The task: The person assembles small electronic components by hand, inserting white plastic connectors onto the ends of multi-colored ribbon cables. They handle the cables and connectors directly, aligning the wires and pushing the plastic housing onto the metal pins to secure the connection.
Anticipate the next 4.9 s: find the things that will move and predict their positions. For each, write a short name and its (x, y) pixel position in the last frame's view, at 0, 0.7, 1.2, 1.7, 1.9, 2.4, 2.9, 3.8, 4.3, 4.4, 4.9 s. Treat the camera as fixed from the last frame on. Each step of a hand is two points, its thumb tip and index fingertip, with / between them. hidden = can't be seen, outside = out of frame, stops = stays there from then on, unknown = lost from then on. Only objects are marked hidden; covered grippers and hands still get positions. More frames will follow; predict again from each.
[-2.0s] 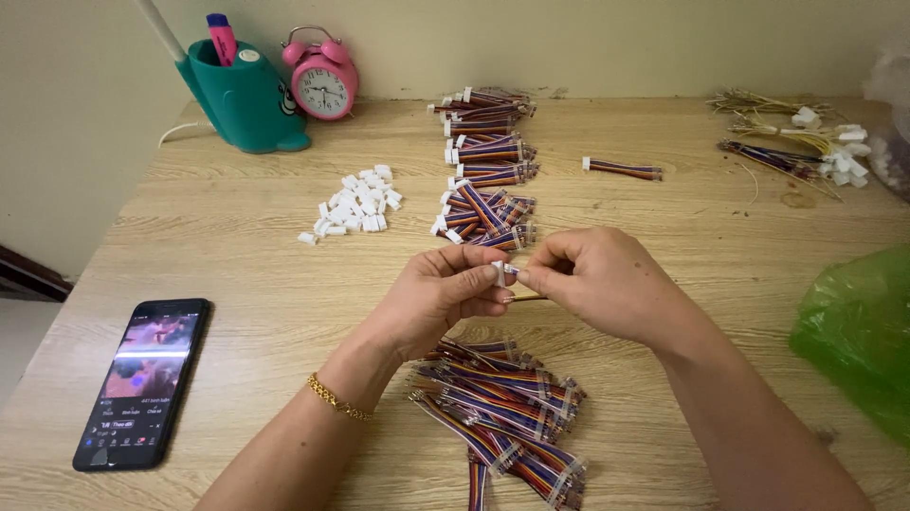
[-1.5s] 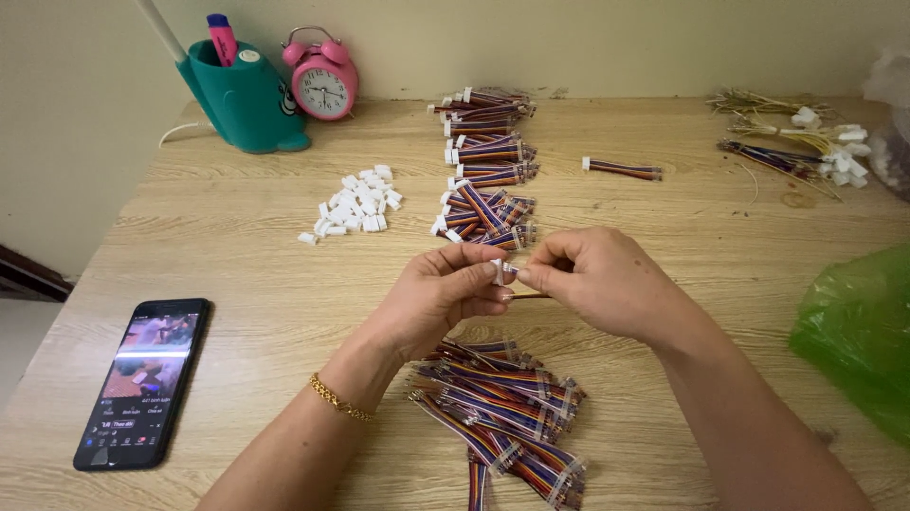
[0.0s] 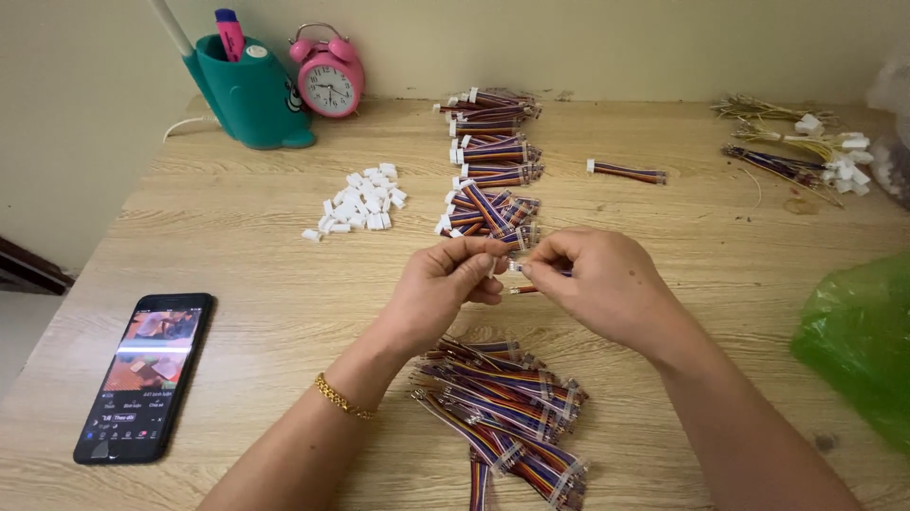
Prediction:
white plastic connector: (495, 267) (508, 274) (509, 274) (507, 273) (508, 272) (510, 270) (512, 249) (496, 240) (503, 245) stops
multi-colored ribbon cable: (540, 280) (539, 283) (541, 284) (541, 283) (541, 282) (544, 280) (544, 257) (530, 245) (533, 251) stops
left hand: (486, 258)/(504, 246) (502, 269)/(510, 259) (503, 269)/(513, 260) (502, 267)/(510, 258) (502, 266)/(510, 257) (504, 267)/(512, 255) (504, 245)/(513, 234) (491, 234)/(501, 224) (495, 240)/(505, 230) stops
right hand: (527, 275)/(532, 283) (529, 269)/(538, 284) (532, 271)/(537, 283) (533, 271)/(540, 281) (534, 267)/(542, 283) (527, 266)/(539, 281) (528, 249)/(538, 261) (518, 236)/(525, 246) stops

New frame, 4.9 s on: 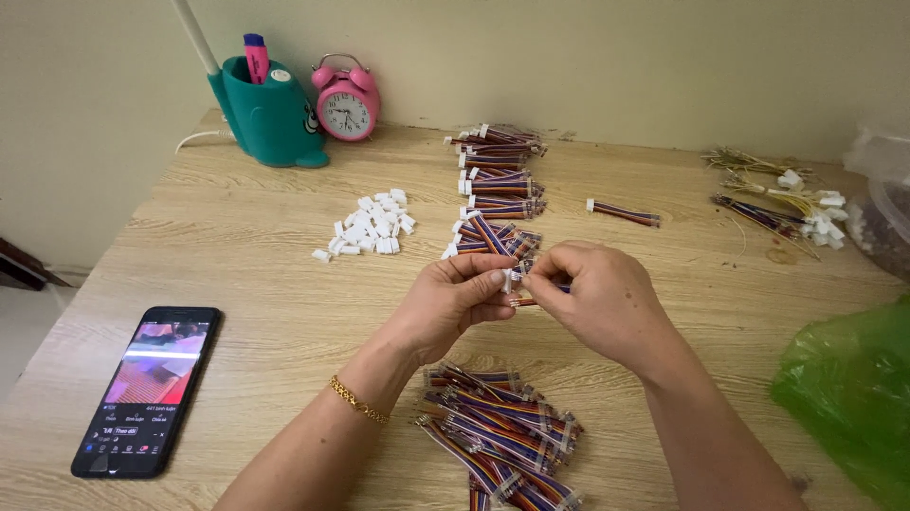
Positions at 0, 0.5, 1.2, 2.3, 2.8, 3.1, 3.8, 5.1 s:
left hand: (501, 275)/(510, 265) (503, 276)/(512, 265) (509, 278)/(517, 266) (500, 281)/(506, 268) (504, 285)/(510, 271) (502, 282)/(510, 269) (516, 280)/(516, 284) (501, 273)/(510, 259)
right hand: (525, 279)/(534, 287) (527, 282)/(533, 290) (534, 287)/(540, 297) (521, 294)/(531, 298) (519, 298)/(529, 305) (522, 298)/(532, 300) (526, 297)/(527, 300) (528, 294)/(532, 299)

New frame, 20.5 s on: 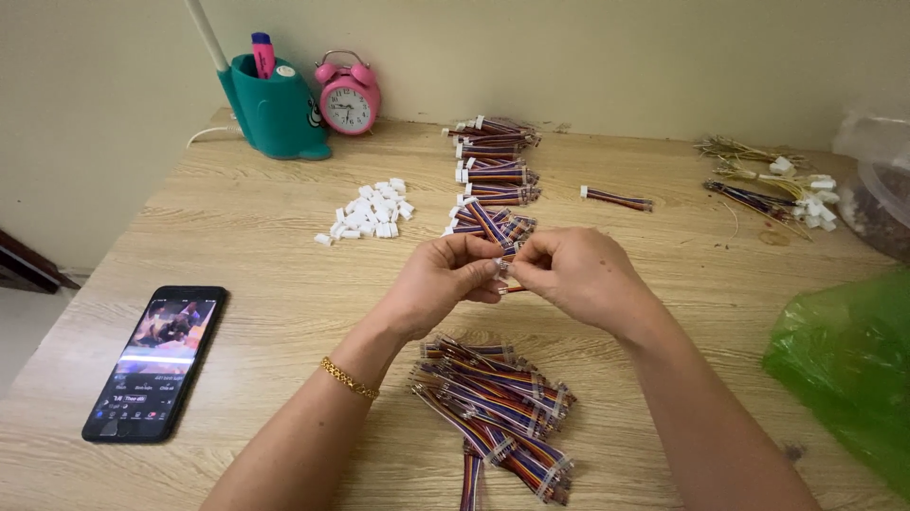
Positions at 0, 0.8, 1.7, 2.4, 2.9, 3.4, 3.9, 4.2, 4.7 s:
white plastic connector: (499, 264) (491, 266) (489, 263) (487, 261) (490, 264) (491, 264) (487, 262) (489, 266) (465, 252)
multi-colored ribbon cable: (520, 280) (515, 284) (509, 274) (507, 274) (508, 277) (507, 275) (505, 273) (502, 276) (496, 257)
left hand: (495, 264)/(501, 253) (488, 264)/(491, 254) (487, 258)/(488, 252) (484, 256)/(484, 249) (490, 260)/(491, 255) (488, 259)/(490, 252) (486, 258)/(487, 250) (487, 263)/(486, 256) (465, 243)/(468, 235)
right hand: (516, 272)/(517, 276) (504, 285)/(503, 283) (500, 269)/(499, 269) (498, 269)/(499, 273) (496, 276)/(503, 276) (499, 273)/(499, 275) (498, 274)/(501, 278) (496, 271)/(499, 276) (516, 260)/(512, 257)

